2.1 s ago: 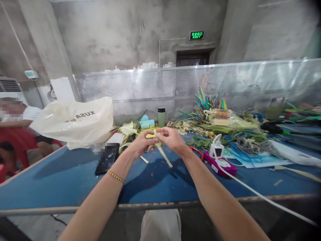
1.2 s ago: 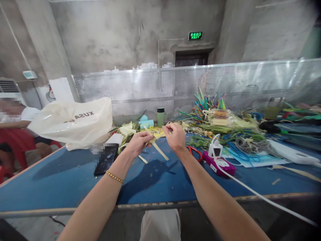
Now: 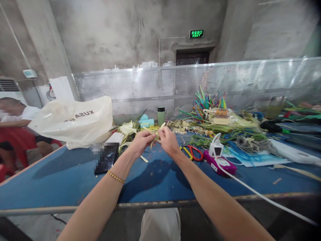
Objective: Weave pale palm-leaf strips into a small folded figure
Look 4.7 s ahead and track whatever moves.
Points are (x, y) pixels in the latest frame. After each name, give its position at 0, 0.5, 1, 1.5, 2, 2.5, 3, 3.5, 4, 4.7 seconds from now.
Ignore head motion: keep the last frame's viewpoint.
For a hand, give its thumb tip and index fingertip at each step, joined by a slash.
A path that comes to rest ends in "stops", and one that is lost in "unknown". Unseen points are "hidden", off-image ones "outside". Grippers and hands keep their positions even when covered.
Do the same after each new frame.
left hand: (159, 135)/(157, 138) (158, 133)/(155, 137) (156, 134)/(154, 134) (155, 134)/(153, 132) (153, 138)/(154, 135) (154, 143)/(157, 138) (159, 138)/(156, 140) (155, 133)/(153, 137) (155, 134)/(154, 138) (155, 132)/(155, 134)
right hand: (159, 131)/(160, 135) (160, 129)/(161, 133) (161, 127)/(162, 131) (161, 128)/(162, 131) (159, 129)/(160, 133) (161, 128)/(162, 133) (161, 129)/(162, 133) (153, 136)/(154, 138) (153, 136)/(155, 138) (156, 130)/(159, 135)

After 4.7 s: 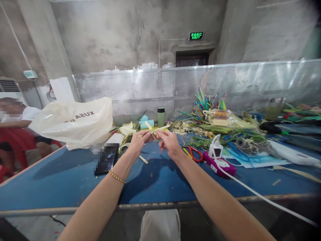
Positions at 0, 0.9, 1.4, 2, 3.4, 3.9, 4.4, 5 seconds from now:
pale woven palm-leaf strips: (152, 133) (155, 133) (154, 135) (156, 135) (156, 136) (157, 142) (157, 142) (154, 140)
left hand: (155, 133)/(155, 135) (158, 135)/(157, 139) (157, 137)/(156, 141) (159, 136)/(158, 140) (157, 137)/(155, 139) (160, 146)/(157, 147) (161, 147)/(159, 149) (156, 141)/(154, 142)
right hand: (156, 131)/(159, 136) (156, 131)/(160, 137) (159, 128)/(161, 137) (156, 134)/(158, 136) (160, 130)/(161, 134) (156, 140)/(155, 141) (155, 138)/(156, 141) (157, 140)/(158, 143)

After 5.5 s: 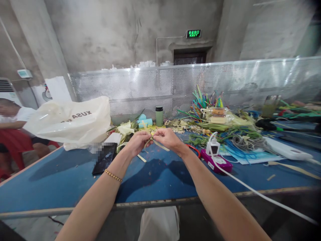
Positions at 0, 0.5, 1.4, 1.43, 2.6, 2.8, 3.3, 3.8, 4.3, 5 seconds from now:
left hand: (154, 136)/(152, 138) (149, 130)/(146, 134) (153, 133)/(150, 133) (153, 133)/(150, 133) (154, 142)/(151, 142) (156, 141)/(154, 135) (159, 139)/(156, 137) (155, 136)/(152, 135) (155, 137)/(152, 137) (155, 137)/(151, 137)
right hand: (154, 137)/(155, 141) (158, 129)/(157, 131) (152, 137)/(152, 140) (152, 137)/(152, 140) (155, 138)/(156, 139) (157, 137)/(157, 140) (154, 136)/(156, 136) (155, 133)/(154, 136) (155, 137)/(154, 138) (155, 137)/(154, 140)

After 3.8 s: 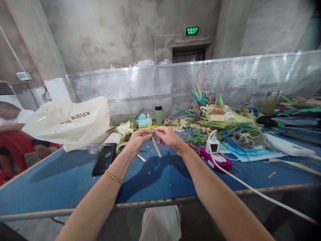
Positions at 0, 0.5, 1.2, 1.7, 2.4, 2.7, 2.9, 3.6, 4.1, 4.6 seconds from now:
pale woven palm-leaf strips: (152, 135) (151, 136) (151, 137) (154, 139) (155, 141) (155, 141) (152, 139) (153, 140) (152, 141) (152, 138)
left hand: (154, 136)/(152, 134) (154, 137)/(151, 136) (154, 136)/(150, 137) (159, 141)/(157, 142) (160, 142)/(157, 144) (160, 140)/(157, 144) (156, 136)/(154, 140) (158, 141)/(153, 143) (157, 142)/(152, 143) (157, 141)/(152, 139)
right hand: (155, 132)/(153, 135) (154, 136)/(153, 138) (154, 137)/(153, 139) (154, 136)/(156, 138) (153, 134)/(157, 137) (154, 133)/(157, 138) (155, 135)/(158, 141) (156, 142)/(156, 142) (156, 142)/(156, 143) (154, 137)/(155, 140)

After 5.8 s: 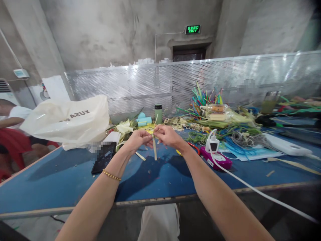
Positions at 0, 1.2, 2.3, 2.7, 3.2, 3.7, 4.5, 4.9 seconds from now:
left hand: (155, 136)/(153, 139) (155, 133)/(152, 135) (158, 136)/(155, 137) (158, 139)/(156, 140) (152, 132)/(148, 134) (154, 137)/(153, 132) (156, 132)/(155, 134) (156, 132)/(155, 134)

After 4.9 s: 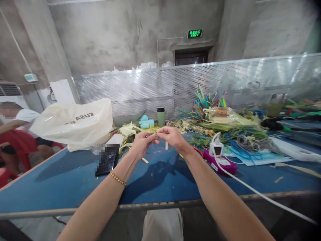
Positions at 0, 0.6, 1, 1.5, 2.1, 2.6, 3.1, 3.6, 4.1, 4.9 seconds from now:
left hand: (159, 136)/(158, 137) (158, 133)/(157, 135) (157, 133)/(157, 136) (159, 135)/(157, 137) (159, 133)/(159, 136) (160, 133)/(160, 137) (159, 135)/(157, 135) (162, 141)/(161, 142) (163, 141)/(158, 143) (157, 135)/(155, 136)
right hand: (156, 134)/(156, 135) (156, 133)/(157, 135) (157, 133)/(159, 135) (158, 130)/(160, 134) (156, 131)/(158, 134) (158, 129)/(159, 132) (159, 128)/(159, 132) (157, 134)/(158, 137) (157, 135)/(158, 138) (165, 123)/(165, 127)

